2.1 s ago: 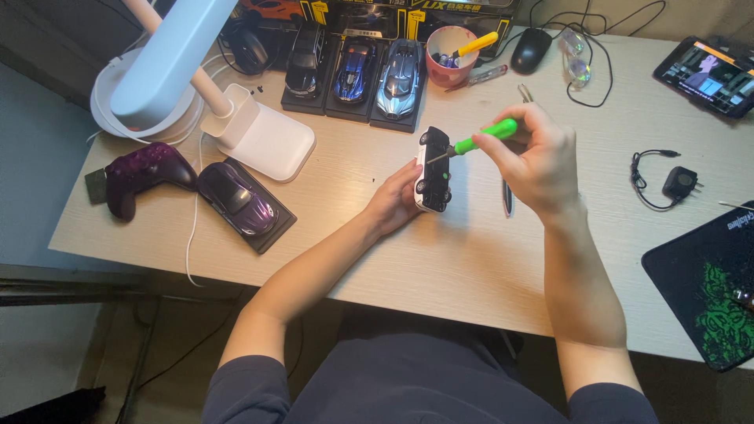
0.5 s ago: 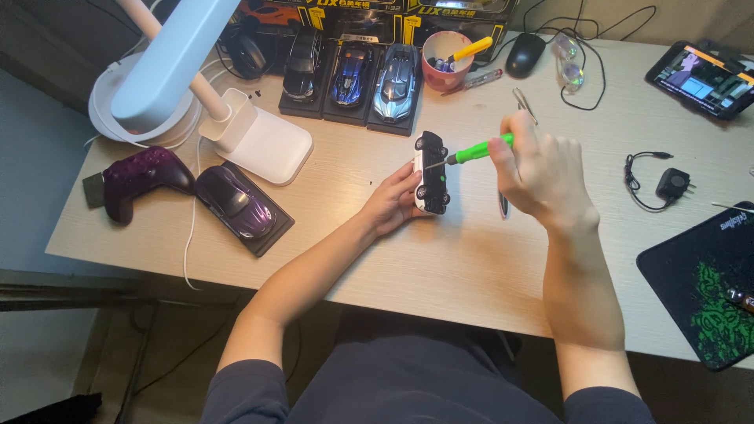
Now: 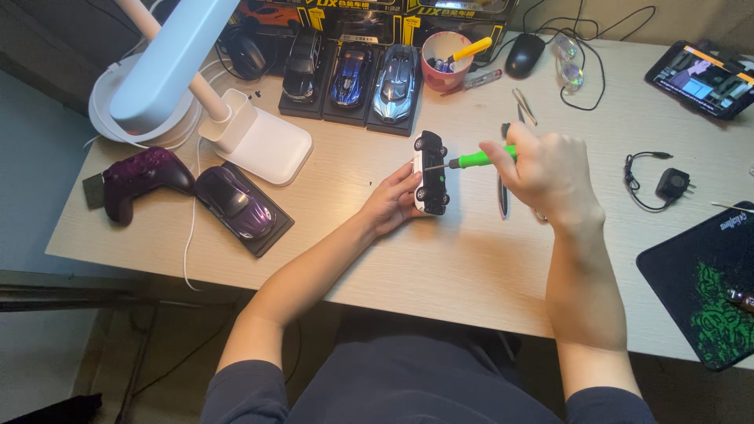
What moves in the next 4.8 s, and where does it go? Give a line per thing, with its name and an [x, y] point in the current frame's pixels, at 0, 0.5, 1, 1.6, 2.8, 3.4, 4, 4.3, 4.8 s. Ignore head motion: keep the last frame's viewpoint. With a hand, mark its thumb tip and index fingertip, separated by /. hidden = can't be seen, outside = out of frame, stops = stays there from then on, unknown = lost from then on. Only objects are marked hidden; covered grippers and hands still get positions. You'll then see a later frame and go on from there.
right hand: [481, 142]/[521, 149] [479, 146]/[513, 150] [489, 144]/[508, 139] [476, 153]/[501, 151] [498, 152]/[512, 143] [482, 157]/[515, 163] [493, 154]/[512, 138] [483, 147]/[502, 152] [492, 155]/[507, 145]

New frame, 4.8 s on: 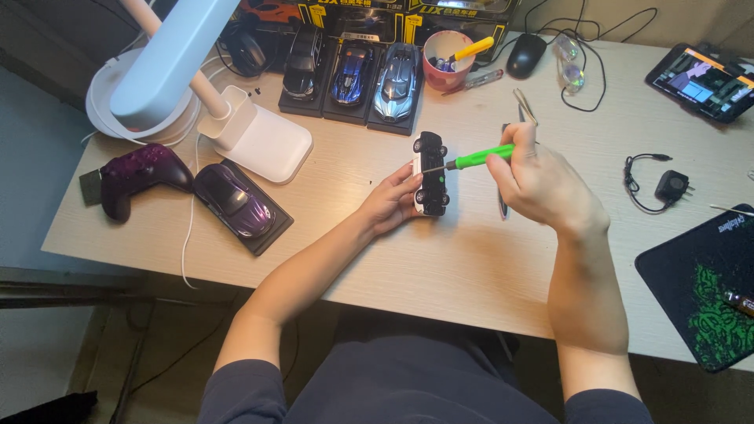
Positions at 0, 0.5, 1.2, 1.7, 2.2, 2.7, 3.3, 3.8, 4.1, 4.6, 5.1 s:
white toy car: [430, 173] [430, 174] [398, 147] [333, 118] [343, 120] [377, 140] [406, 164] [408, 169] [410, 171] [419, 177] [413, 183]
green-handled screwdriver: [470, 160] [467, 166] [481, 142] [395, 181] [384, 184] [433, 143] [462, 133] [465, 134] [467, 133] [499, 122] [481, 139]
left hand: [422, 178]/[429, 162] [421, 179]/[430, 161] [380, 143]/[405, 138] [310, 114]/[343, 110] [322, 117]/[353, 114] [355, 134]/[389, 137] [396, 163]/[415, 157] [405, 176]/[420, 170] [401, 172]/[420, 166] [403, 172]/[429, 168] [418, 168]/[424, 163]
right hand: [493, 156]/[508, 147] [488, 175]/[501, 159] [509, 125]/[521, 136] [390, 185]/[388, 182] [372, 184]/[376, 181] [417, 144]/[417, 141] [432, 129]/[433, 126] [435, 133]/[435, 131] [434, 133]/[435, 130] [467, 114]/[468, 122] [486, 119]/[488, 110]

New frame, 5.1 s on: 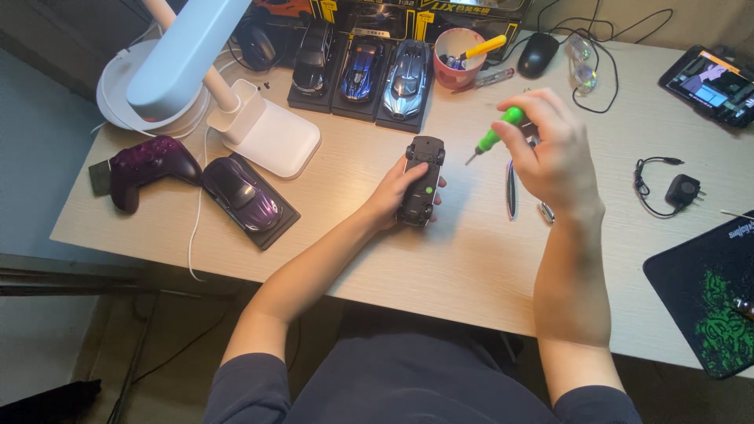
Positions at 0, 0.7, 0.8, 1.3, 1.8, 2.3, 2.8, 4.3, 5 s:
green-handled screwdriver: [492, 137] [465, 139] [469, 142] [463, 148] [467, 148] stops
left hand: [426, 165]/[432, 160] [436, 174]/[436, 170] [439, 179]/[438, 175] stops
right hand: [498, 117]/[500, 108] [471, 129]/[477, 119] [469, 136]/[480, 130] [460, 137]/[493, 143] [462, 129]/[505, 142] [484, 130]/[499, 125] [461, 139]/[503, 145] [474, 129]/[505, 140] [466, 152]/[484, 136]

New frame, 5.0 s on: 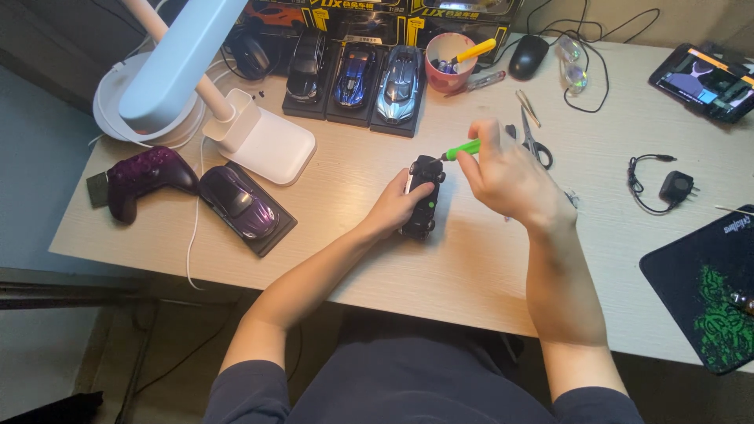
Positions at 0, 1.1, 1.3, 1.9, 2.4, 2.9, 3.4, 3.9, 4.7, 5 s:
white toy car: [422, 196] [390, 161] [398, 156] [392, 157] [403, 175] [405, 176] [406, 177] [407, 176] [394, 159] [399, 166]
green-handled screwdriver: [463, 151] [450, 175] [439, 179] [468, 170] [472, 39] [485, 37] [497, 105] [531, 128] [587, 135] [590, 136]
left hand: [439, 185]/[431, 182] [391, 143]/[388, 127] [404, 173]/[410, 139] [405, 178]/[398, 141] [415, 202]/[409, 164] [416, 197]/[415, 165] [419, 197]/[416, 163] [417, 195]/[417, 162] [402, 177]/[378, 162] [407, 184]/[383, 165]
right hand: [459, 154]/[476, 138] [453, 142]/[431, 136] [445, 148]/[414, 144] [448, 131]/[437, 131] [456, 55]/[466, 64] [473, 51]/[468, 48] [475, 111]/[472, 124] [497, 130]/[493, 123] [548, 131]/[546, 126] [551, 130]/[549, 124]

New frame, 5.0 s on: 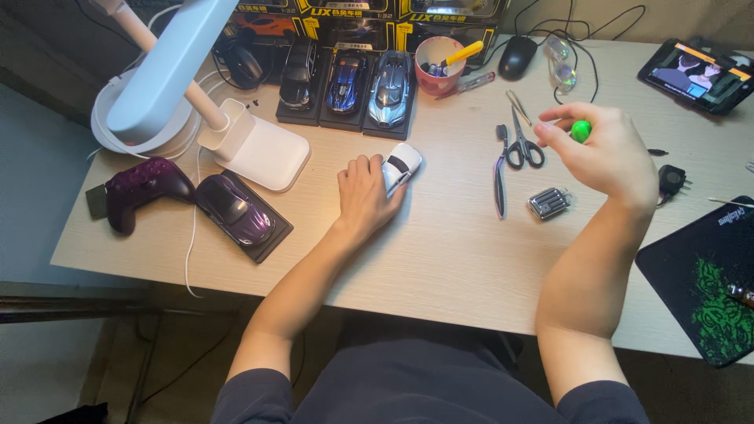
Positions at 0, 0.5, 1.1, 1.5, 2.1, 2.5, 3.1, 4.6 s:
white toy car: [395, 168] [379, 189] [397, 169] [406, 161] [402, 155] stops
green-handled screwdriver: [581, 132] [595, 138] [597, 143] [593, 143] [593, 145] [581, 147] [578, 148] [543, 148]
left hand: [403, 186]/[379, 168] [391, 217]/[358, 181] [413, 194]/[356, 141] [424, 197]/[380, 143] [404, 165]/[376, 140] [400, 166]/[371, 137] [400, 165]/[369, 137] [407, 176]/[375, 143]
right hand: [542, 127]/[540, 122] [554, 134]/[552, 130] [556, 140]/[555, 135] [552, 141]/[554, 136] [553, 141]/[553, 135] [543, 144]/[546, 136] [541, 145]/[546, 137] [532, 124]/[552, 99]

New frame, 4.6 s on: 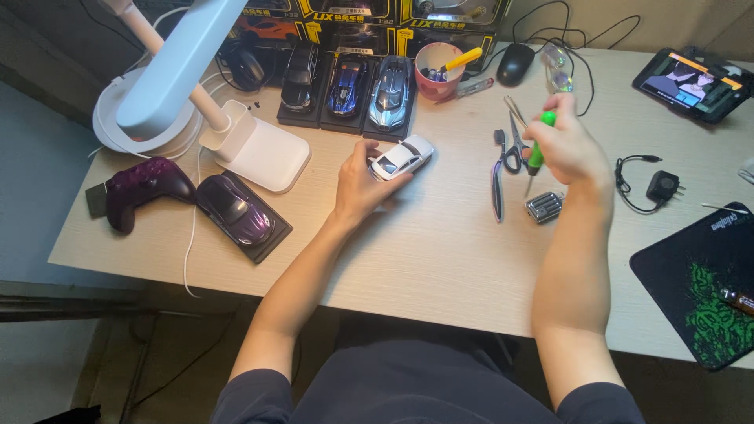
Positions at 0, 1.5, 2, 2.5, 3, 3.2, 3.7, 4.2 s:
white toy car: [401, 158] [406, 159] [433, 160] [480, 120] [441, 131] [452, 132] [487, 121] [497, 121]
green-handled screwdriver: [538, 151] [463, 189] stops
left hand: [406, 178]/[374, 145] [403, 173]/[383, 149] [410, 180]/[382, 137] [428, 212]/[426, 178] [462, 245]/[469, 219] [458, 244]/[468, 218] [454, 245]/[458, 215] [451, 245]/[456, 217]
right hand: [529, 129]/[548, 105] [431, 179]/[436, 133] [441, 181]/[444, 153] [477, 116]/[485, 101] [429, 148]/[458, 124] [439, 148]/[471, 124] [463, 139]/[502, 111] [464, 145]/[513, 109]

